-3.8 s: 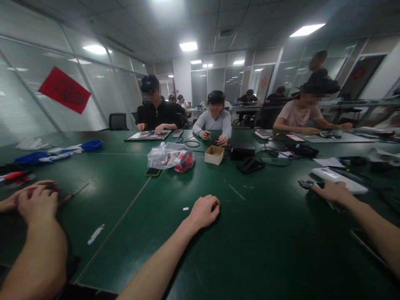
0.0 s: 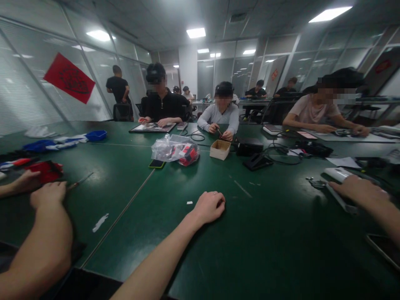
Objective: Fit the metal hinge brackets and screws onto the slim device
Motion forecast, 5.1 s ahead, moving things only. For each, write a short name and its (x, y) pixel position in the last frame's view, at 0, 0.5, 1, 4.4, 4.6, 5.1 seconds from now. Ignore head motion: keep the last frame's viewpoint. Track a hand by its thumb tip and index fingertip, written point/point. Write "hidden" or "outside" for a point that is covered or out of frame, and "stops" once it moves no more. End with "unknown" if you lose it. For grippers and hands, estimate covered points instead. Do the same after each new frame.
slim black and silver device: (341, 197) (329, 188) (326, 185) (324, 183) (322, 183) (317, 184)
right hand: (325, 180)/(336, 185) (321, 189)/(331, 197) (319, 187)/(331, 186) (316, 183)/(325, 183) (319, 185)/(326, 180) (318, 188)/(321, 181)

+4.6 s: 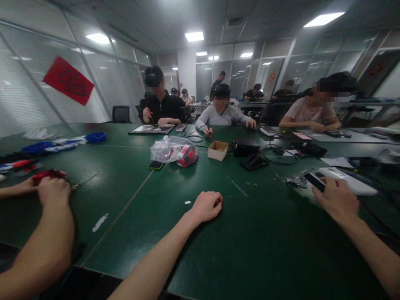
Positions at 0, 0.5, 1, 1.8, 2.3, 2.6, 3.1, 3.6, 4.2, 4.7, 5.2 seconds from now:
slim black and silver device: (315, 182) (310, 183) (260, 198) (231, 218) stops
flat metal bracket plate: (299, 182) (299, 182) (299, 182) (299, 182) (299, 182) (299, 182) (299, 182) (299, 182) (294, 180) (281, 191) (264, 204)
bunch of small screws and metal fittings: (288, 181) (288, 181) (288, 181) (288, 181) (288, 181) (288, 181) (288, 181) (288, 181) (285, 180) (272, 183) (255, 188)
right hand: (312, 184)/(320, 179) (311, 187)/(315, 180) (261, 200)/(265, 198) (237, 201)/(234, 201) (238, 201)/(236, 201) (239, 201)/(237, 202) (239, 201)/(237, 202) (240, 200)/(238, 198) (298, 171)/(307, 172) (265, 175)/(265, 169) (255, 202)/(249, 191)

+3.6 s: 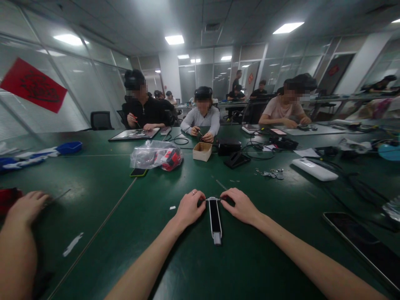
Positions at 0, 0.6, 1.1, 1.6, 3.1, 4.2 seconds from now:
flat metal bracket plate: (277, 174) (272, 174) (261, 186) (246, 201) (264, 201) hidden
bunch of small screws and metal fittings: (267, 174) (265, 175) (253, 180) (236, 187) (245, 196) (245, 196)
right hand: (223, 200)/(221, 198) (274, 166)/(282, 165) (247, 173)/(247, 167) (237, 200)/(232, 190) (261, 206)/(258, 201) (251, 216)/(253, 218)

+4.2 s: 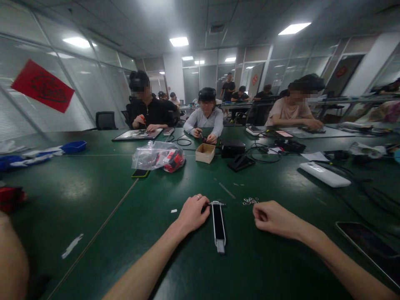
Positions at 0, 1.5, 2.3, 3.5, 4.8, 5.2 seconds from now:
left hand: (208, 206)/(209, 207) (209, 205)/(210, 207) (207, 206)/(210, 205) (207, 207)/(210, 205) (216, 209)/(218, 207) (204, 205)/(208, 202)
right hand: (256, 223)/(258, 225) (222, 208)/(219, 204) (257, 202)/(255, 201) (258, 199)/(258, 202) (226, 208)/(224, 210) (230, 206)/(226, 205)

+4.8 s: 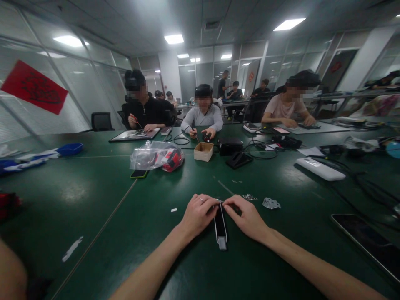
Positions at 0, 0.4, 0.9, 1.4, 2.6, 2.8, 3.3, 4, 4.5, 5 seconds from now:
left hand: (216, 206)/(217, 204) (204, 203)/(208, 200) (208, 203)/(210, 203) (209, 203)/(212, 201) stops
right hand: (225, 205)/(223, 207) (229, 203)/(225, 202) (227, 201)/(224, 202) (226, 201)/(224, 203) (227, 202)/(223, 203) (227, 201)/(223, 203) (256, 197)/(254, 196) (253, 196)/(253, 198) (248, 197)/(250, 198) (253, 198)/(253, 198)

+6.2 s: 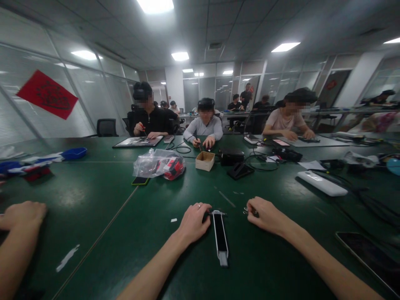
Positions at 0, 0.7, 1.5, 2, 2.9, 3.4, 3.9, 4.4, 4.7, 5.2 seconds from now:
right hand: (249, 215)/(250, 215) (229, 216)/(224, 214) (227, 216)/(223, 213) (228, 216)/(224, 212) (225, 217)/(221, 212) (227, 217)/(223, 210) (257, 207)/(256, 207) (251, 214)/(247, 214) (250, 213)/(248, 213) (245, 210)/(246, 212)

